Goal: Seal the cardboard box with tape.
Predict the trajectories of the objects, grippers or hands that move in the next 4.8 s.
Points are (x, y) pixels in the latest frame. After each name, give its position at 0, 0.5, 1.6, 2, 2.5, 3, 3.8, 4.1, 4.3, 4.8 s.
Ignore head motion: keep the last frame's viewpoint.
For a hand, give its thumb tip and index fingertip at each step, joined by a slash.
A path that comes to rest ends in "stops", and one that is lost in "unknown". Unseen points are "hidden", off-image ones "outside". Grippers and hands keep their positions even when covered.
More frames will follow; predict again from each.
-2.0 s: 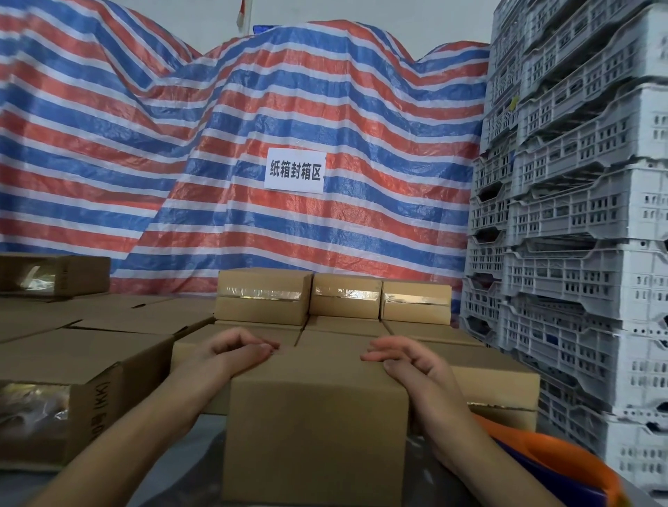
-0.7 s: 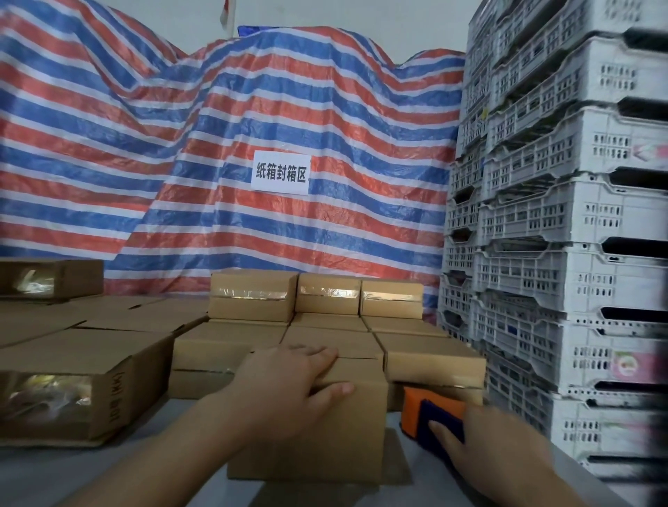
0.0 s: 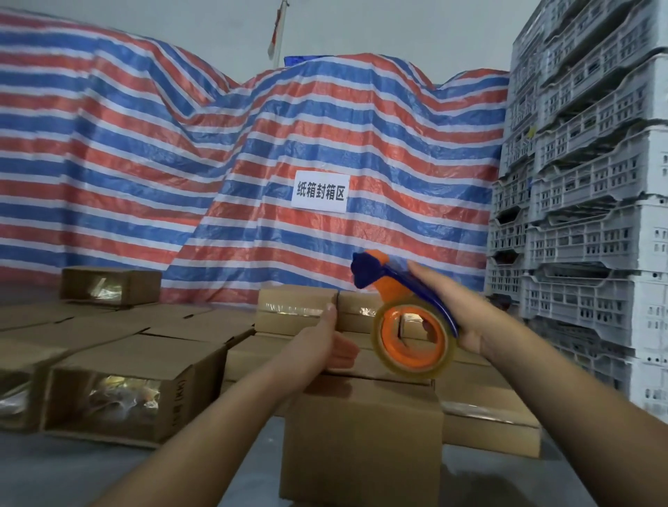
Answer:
orange and blue tape dispenser: (407, 317) (390, 338) (395, 344) (390, 352) (378, 353) (376, 356) (376, 356) (373, 356) (376, 353) (455, 368)
left hand: (334, 305)/(362, 352) (317, 308)/(343, 331) (309, 335)/(306, 331) (280, 350)/(279, 353) (282, 373)/(276, 373) (294, 386)/(290, 389) (314, 356)/(310, 388) (312, 360)/(310, 381) (310, 360)/(313, 372) (311, 362)/(313, 376)
right hand: (403, 265)/(390, 293) (378, 293)/(373, 316) (367, 300)/(368, 318) (352, 308)/(362, 326) (339, 315)/(347, 328) (347, 319)/(346, 325) (347, 320)/(347, 326) (346, 317)/(345, 325) (344, 319)/(351, 331) (410, 331)/(420, 351)

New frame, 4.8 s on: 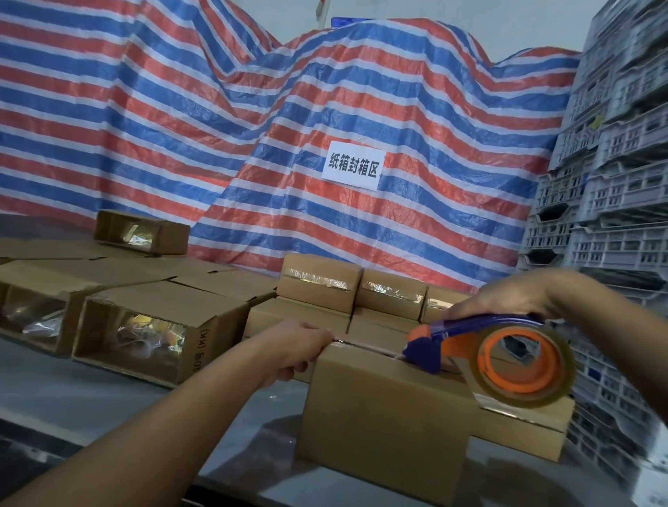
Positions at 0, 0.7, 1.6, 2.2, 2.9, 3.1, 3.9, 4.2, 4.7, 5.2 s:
brown cardboard box: (388, 416) (388, 421) (379, 414) (378, 415) (376, 415) (375, 415) (377, 414) (376, 412) (443, 260) (417, 278)
orange and blue tape dispenser: (501, 355) (552, 367) (667, 399) (592, 459) outside outside outside outside outside hidden
left hand: (334, 331)/(335, 344) (417, 386)/(395, 351) (487, 421)/(466, 366) (489, 422)/(474, 368) (493, 423)/(478, 368) (493, 427)/(471, 369) (375, 358)/(347, 307) (344, 374)/(337, 356) (429, 226)/(403, 211) (406, 279)/(400, 238)
right hand: (442, 313)/(449, 336) (470, 318)/(478, 345) (551, 340)/(566, 368) (506, 414)/(544, 425) (505, 290)/(468, 295) (485, 295)/(453, 294) (442, 390)/(461, 358) (415, 407)/(447, 360) (489, 239)/(484, 251) (447, 254)/(437, 274)

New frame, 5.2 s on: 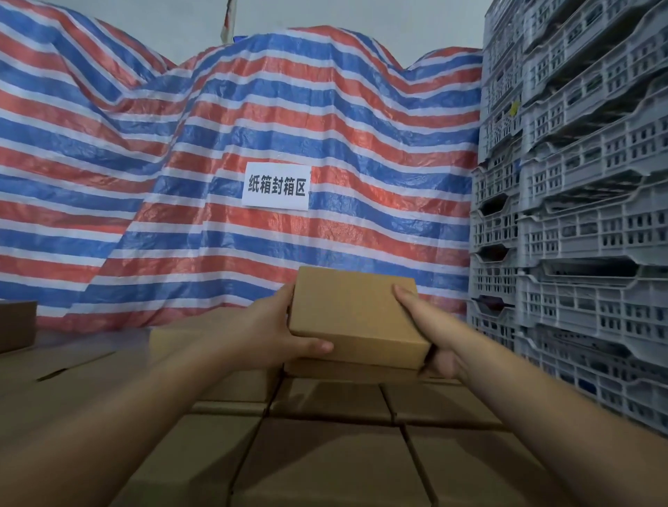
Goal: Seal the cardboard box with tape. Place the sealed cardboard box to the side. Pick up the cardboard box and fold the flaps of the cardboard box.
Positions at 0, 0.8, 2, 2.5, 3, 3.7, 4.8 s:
brown cardboard box: (357, 324) (332, 364) (358, 356) stops
brown cardboard box: (16, 324) (16, 324) (16, 324) (16, 324) (16, 324) (16, 324) outside
left hand: (333, 342)/(317, 276) (309, 342)/(290, 327) (134, 261)/(89, 307) outside outside outside outside
right hand: (390, 284)/(383, 313) (372, 326)/(366, 347) (271, 262)/(277, 298) (108, 310)/(91, 348) (46, 292)/(38, 313) outside outside

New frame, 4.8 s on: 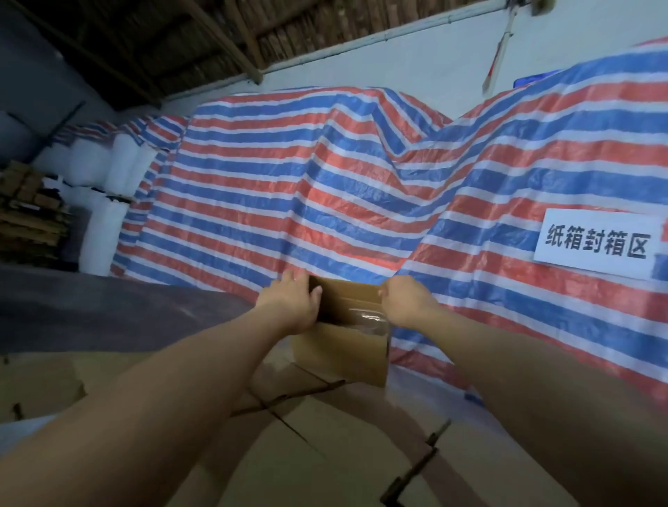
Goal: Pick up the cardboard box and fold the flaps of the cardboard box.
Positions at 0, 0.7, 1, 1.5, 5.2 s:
brown cardboard box: (342, 330) (485, 317) outside outside hidden
left hand: (320, 285)/(308, 274) (497, 220)/(528, 212) unknown
right hand: (388, 294)/(390, 307) outside unknown

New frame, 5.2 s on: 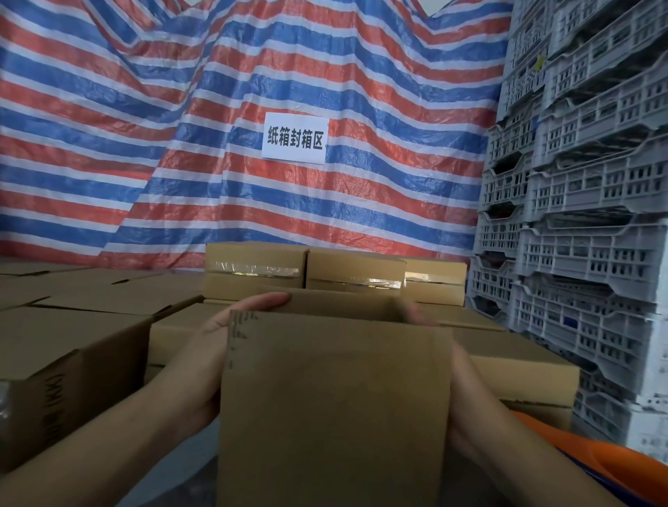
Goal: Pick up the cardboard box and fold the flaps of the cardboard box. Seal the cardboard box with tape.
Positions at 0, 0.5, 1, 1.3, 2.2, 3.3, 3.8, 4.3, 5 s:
orange and blue tape dispenser: (595, 465) (595, 465) (595, 465) (595, 465) (595, 465) (595, 465) (595, 465) outside (606, 301)
brown cardboard box: (336, 402) (338, 409) (343, 422) (346, 429) (340, 442) (339, 459) outside outside outside
left hand: (252, 311)/(282, 302) (243, 318)/(269, 313) (278, 295)/(305, 320) (274, 330)/(298, 337) (265, 281)/(295, 300) (294, 330)/(312, 326) (400, 430)/(366, 333) (396, 410)/(361, 337) (359, 343)/(357, 339)

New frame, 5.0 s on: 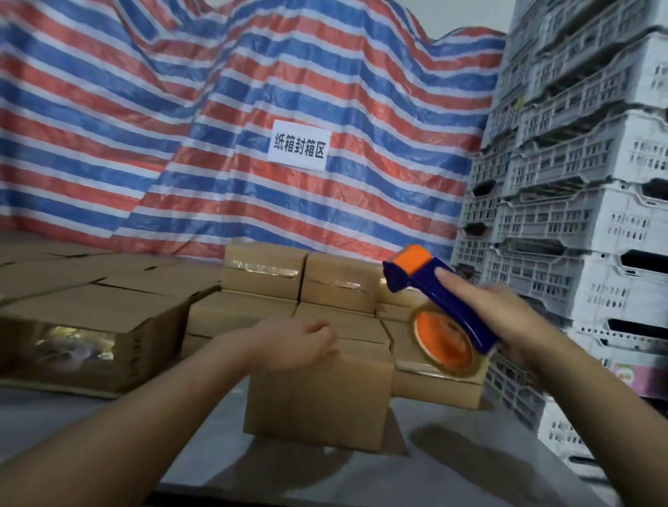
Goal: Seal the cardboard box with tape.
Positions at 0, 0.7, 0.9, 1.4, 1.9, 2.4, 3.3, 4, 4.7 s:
orange and blue tape dispenser: (440, 312) (370, 303) (374, 304) (372, 305) (400, 313) (402, 317) (375, 319) (376, 321) (447, 332)
left hand: (338, 327)/(337, 326) (293, 263)/(315, 291) (313, 273)/(321, 286) (299, 287)/(302, 290) (288, 302)/(293, 296) (280, 307)/(284, 306) (266, 333)/(267, 337) (272, 303)/(264, 318) (291, 323)/(282, 346)
right hand: (435, 276)/(436, 309) (354, 263)/(354, 279) (361, 264)/(359, 285) (355, 264)/(355, 288) (375, 277)/(378, 300) (365, 278)/(369, 302) (330, 290)/(349, 309) (331, 290)/(344, 308) (401, 303)/(423, 329)

